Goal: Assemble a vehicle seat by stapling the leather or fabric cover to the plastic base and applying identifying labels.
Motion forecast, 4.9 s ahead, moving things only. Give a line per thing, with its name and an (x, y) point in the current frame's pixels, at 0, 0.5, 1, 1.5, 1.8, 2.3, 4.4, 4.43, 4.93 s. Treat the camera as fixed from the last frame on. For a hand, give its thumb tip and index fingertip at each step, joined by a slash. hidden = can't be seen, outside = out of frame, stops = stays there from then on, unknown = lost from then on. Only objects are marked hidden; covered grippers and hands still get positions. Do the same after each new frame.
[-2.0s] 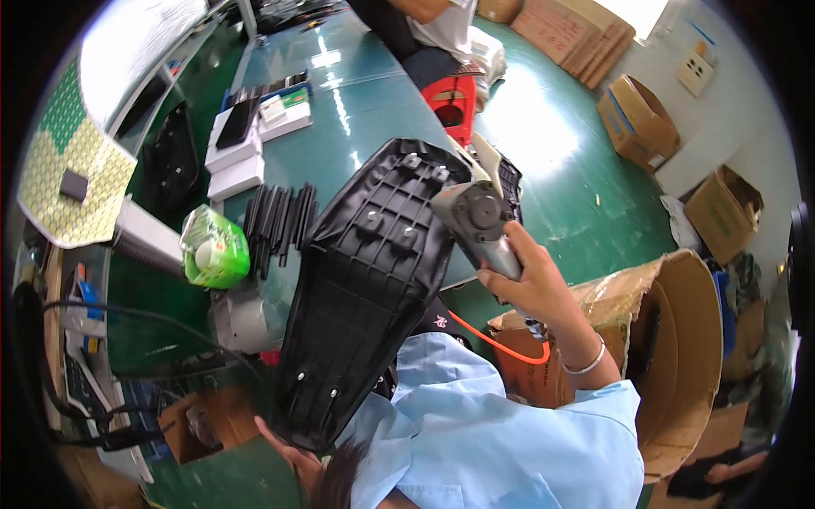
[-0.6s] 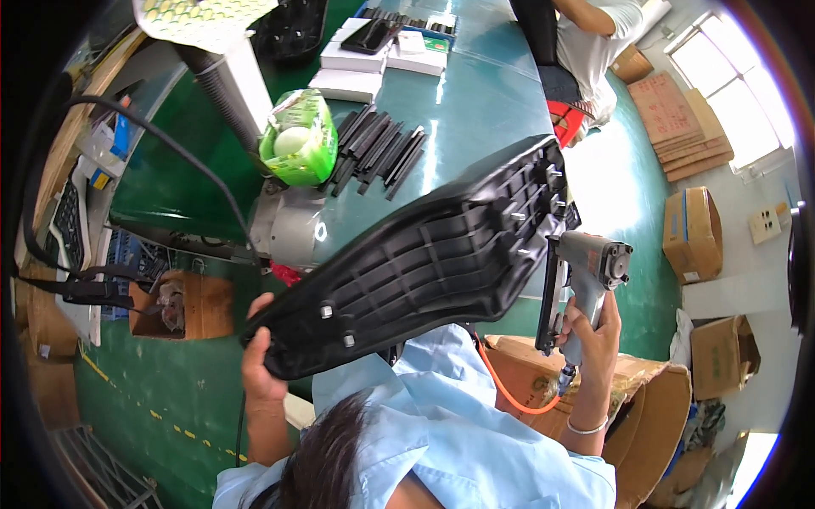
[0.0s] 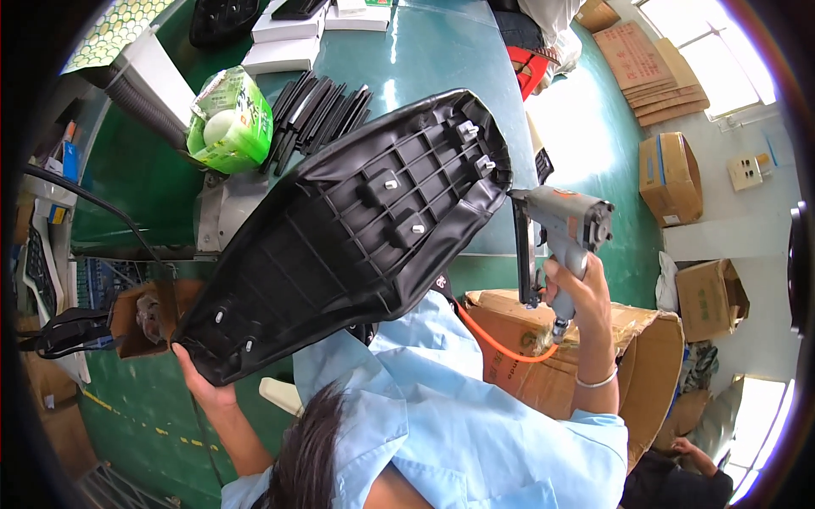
black vehicle seat: (350, 235) (360, 242) (366, 244) (368, 245) (379, 235) (393, 235) (431, 205) stops
gray pneumatic staple gun: (560, 235) (546, 216) (544, 249) (518, 273) (521, 280) (527, 286) (460, 324) (460, 325) (455, 333)
left hand: (175, 345)/(193, 316) (158, 346)/(169, 307) (161, 362)/(166, 316) (168, 358)/(174, 312) (189, 352)/(198, 305) (214, 366)/(211, 304) (334, 316)/(322, 263) (335, 316)/(324, 263) (343, 311)/(330, 256)
right hand: (547, 269)/(551, 271) (539, 244)/(547, 243) (535, 281)/(536, 279) (510, 312)/(511, 297) (514, 317)/(514, 295) (517, 329)/(516, 290) (448, 363)/(453, 333) (448, 364)/(452, 334) (443, 381)/(442, 346)

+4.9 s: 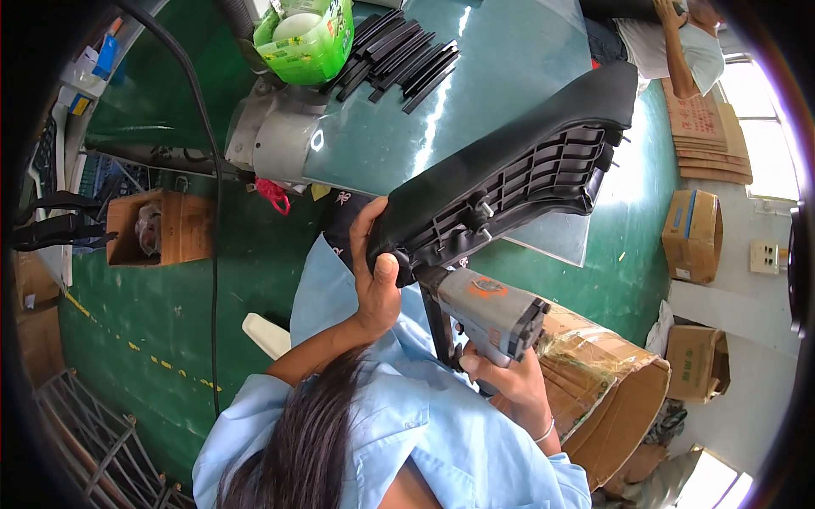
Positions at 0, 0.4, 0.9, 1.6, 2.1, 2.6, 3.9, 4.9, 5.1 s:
black vehicle seat: (509, 176) (509, 174) (510, 180) (570, 115) (586, 107) (588, 105) (535, 32) (531, 7) (543, 17)
gray pneumatic staple gun: (484, 316) (479, 309) (503, 300) (542, 313) (540, 288) (539, 298) (579, 291) (575, 286) (572, 280)
left hand: (381, 263)/(374, 199) (370, 257)/(375, 195) (561, 139)/(542, 94) (561, 67)/(548, 27) (570, 80)/(546, 23) (561, 90)/(547, 41) (525, 105)/(520, 73) unknown
right hand: (460, 363)/(465, 327) (461, 356)/(454, 332) (482, 338)/(485, 316) (514, 340)/(522, 313) (513, 320)/(514, 298) (516, 327)/(516, 303) (565, 311)/(552, 287) (561, 305)/(549, 278) (552, 296)/(549, 277)

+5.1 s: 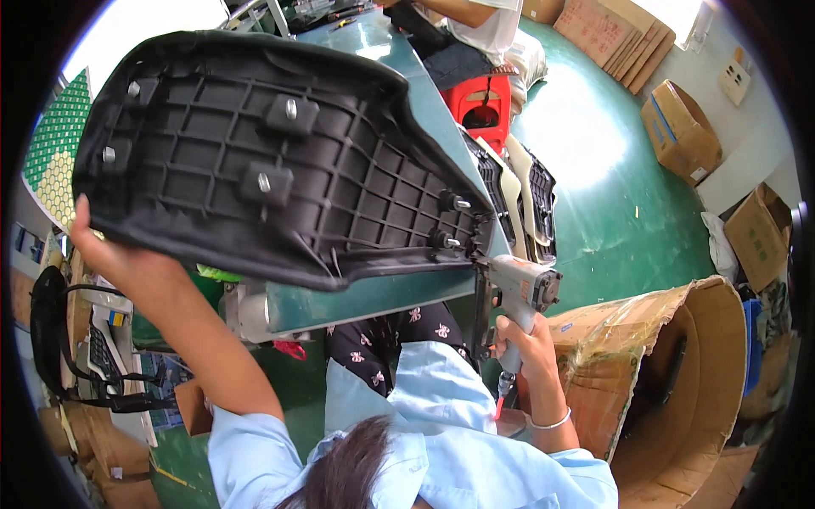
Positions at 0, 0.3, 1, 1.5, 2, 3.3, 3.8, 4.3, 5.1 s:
black vehicle seat: (287, 165) (359, 216) (384, 286) (378, 288) (366, 290) (367, 283) (370, 279) (371, 279) (392, 268)
gray pneumatic staple gun: (517, 295) (551, 295) (531, 294) (494, 311) (477, 327) (464, 346) (444, 358) (421, 380) (421, 390)
left hand: (84, 199)/(102, 171) (200, 271)/(204, 243) (222, 338)/(236, 315) (227, 334)/(235, 322) (227, 335)/(233, 321) (298, 387)/(288, 353) (322, 379)/(305, 348) (332, 375)/(311, 343) (444, 148)/(425, 160)
right hand: (500, 322)/(498, 306) (533, 313)/(530, 301) (514, 324)/(521, 308) (488, 340)/(496, 330) (475, 367)/(473, 340) (456, 385)/(459, 359) (433, 398)/(444, 383) (419, 419)/(429, 405) (437, 426)/(423, 393)

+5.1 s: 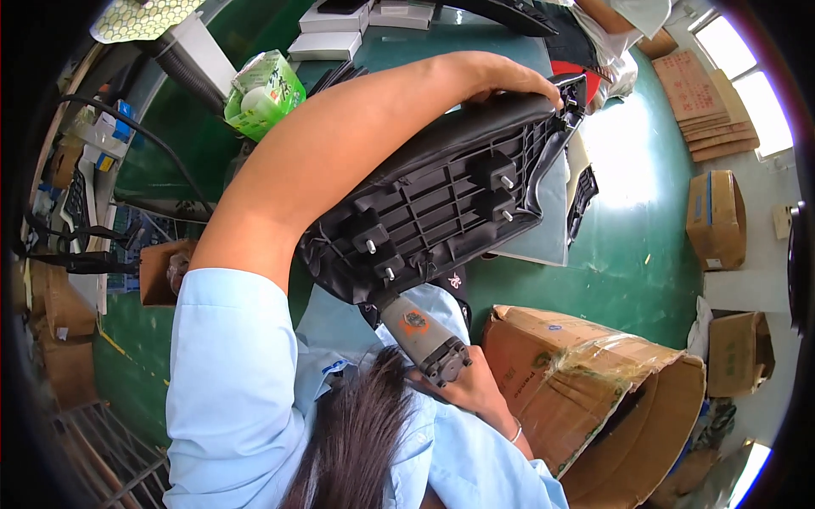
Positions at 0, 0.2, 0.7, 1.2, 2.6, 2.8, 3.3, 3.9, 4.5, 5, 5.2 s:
black vehicle seat: (446, 197) (469, 164) (527, 144) (512, 143) (479, 138) (464, 139) (466, 139) (468, 124) (422, 115) (415, 143) (426, 150)
gray pneumatic staple gun: (423, 337) (476, 337) (531, 328) (526, 323) (481, 312) (460, 315) (523, 325) (548, 303) (567, 175) (591, 181) (591, 181)
left hand: (563, 111)/(529, 110) (541, 49)/(537, 63) outside outside outside outside outside outside outside (436, 48)/(447, 58) (443, 36)/(445, 50)
right hand: (427, 381)/(424, 341) (452, 375)/(462, 340) (496, 353)/(507, 338) (492, 351)/(501, 339) (460, 350)/(466, 330) (446, 354)/(446, 329) (498, 356)/(509, 340) (525, 331)/(524, 320) (519, 188)/(544, 161) (483, 192)/(520, 155) (480, 193)/(513, 158)

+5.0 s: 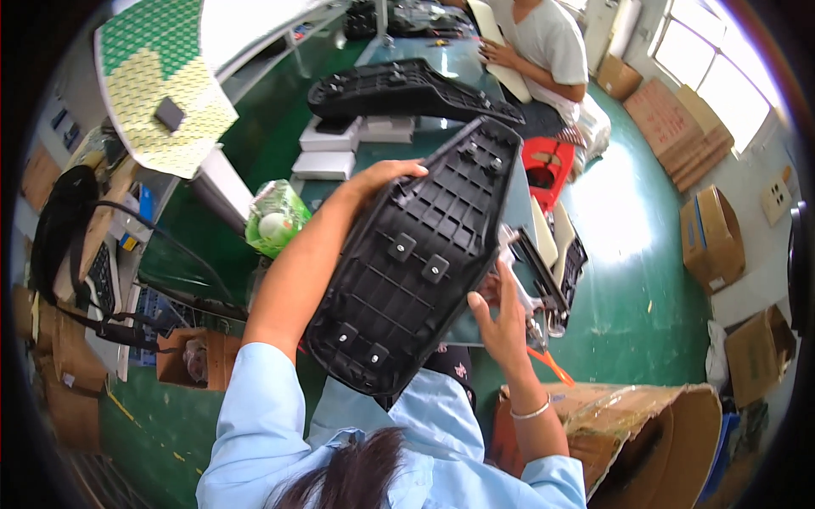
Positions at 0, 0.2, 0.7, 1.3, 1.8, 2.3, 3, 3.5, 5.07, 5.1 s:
black vehicle seat: (414, 255) (424, 261) (403, 273) (403, 273) (403, 273) (403, 273) (403, 273) (403, 273) (201, 284) (198, 275)
left hand: (424, 169)/(435, 174) (429, 158)/(433, 167) (132, 80)/(90, 86) (176, 51)/(177, 59) (180, 52)/(182, 56) (181, 53)/(182, 50) (199, 266)/(199, 236) (306, 351)/(297, 340) (185, 364)/(192, 343) (181, 352)/(189, 331)
right hand: (470, 296)/(500, 259) (466, 299)/(491, 267) (421, 225)/(438, 221) (218, 53)/(220, 46) (197, 38)/(201, 33) (200, 36)/(199, 35) (382, 263)/(377, 256) (396, 307)/(394, 297) (347, 296)/(339, 293) (350, 294)/(343, 292)

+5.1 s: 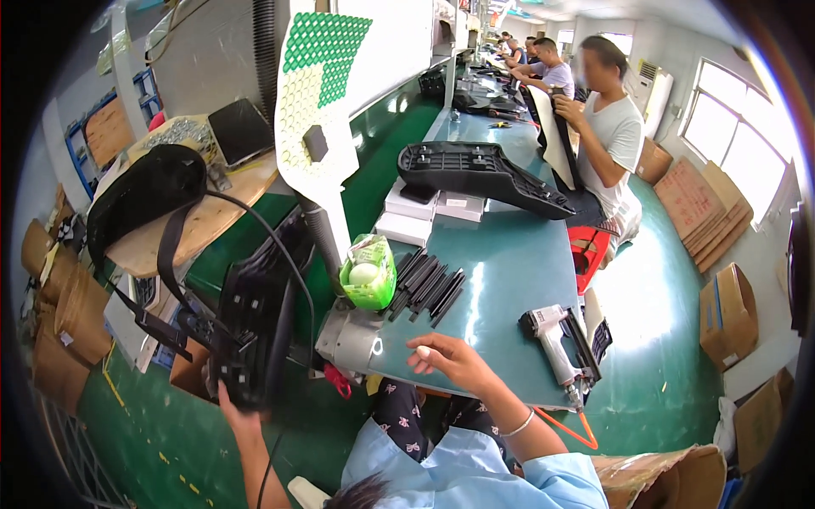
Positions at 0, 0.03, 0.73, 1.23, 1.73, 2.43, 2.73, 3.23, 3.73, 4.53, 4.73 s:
black vehicle seat: (261, 312) (260, 302) (310, 227) stops
gray pneumatic staple gun: (558, 349) (558, 349) (558, 349) (558, 349) (558, 349) (558, 349) (556, 339) (567, 344) (609, 392) (581, 396) (573, 391)
black vehicle seat: (481, 174) (481, 174) (481, 174) (482, 173) (492, 285) (423, 350) (423, 346) (418, 352) (414, 381) stops
left hand: (218, 382)/(228, 365) (217, 370)/(228, 352) (404, 390)/(395, 370) (418, 390)/(409, 368) (421, 388)/(404, 361) (314, 407)/(342, 394) (314, 402)/(331, 391) (292, 389)/(314, 381) (263, 356)/(276, 353) (246, 336)/(257, 316) (244, 344)/(255, 322)
right hand: (419, 349)/(407, 346) (423, 348)/(410, 346) (462, 196)/(462, 206) (463, 175)/(463, 182) (540, 311)/(522, 301) (433, 420)/(433, 407) (543, 357)/(554, 344) (551, 360)/(570, 334) (594, 416)/(596, 415) (569, 420)/(568, 414) (561, 416)/(562, 419)

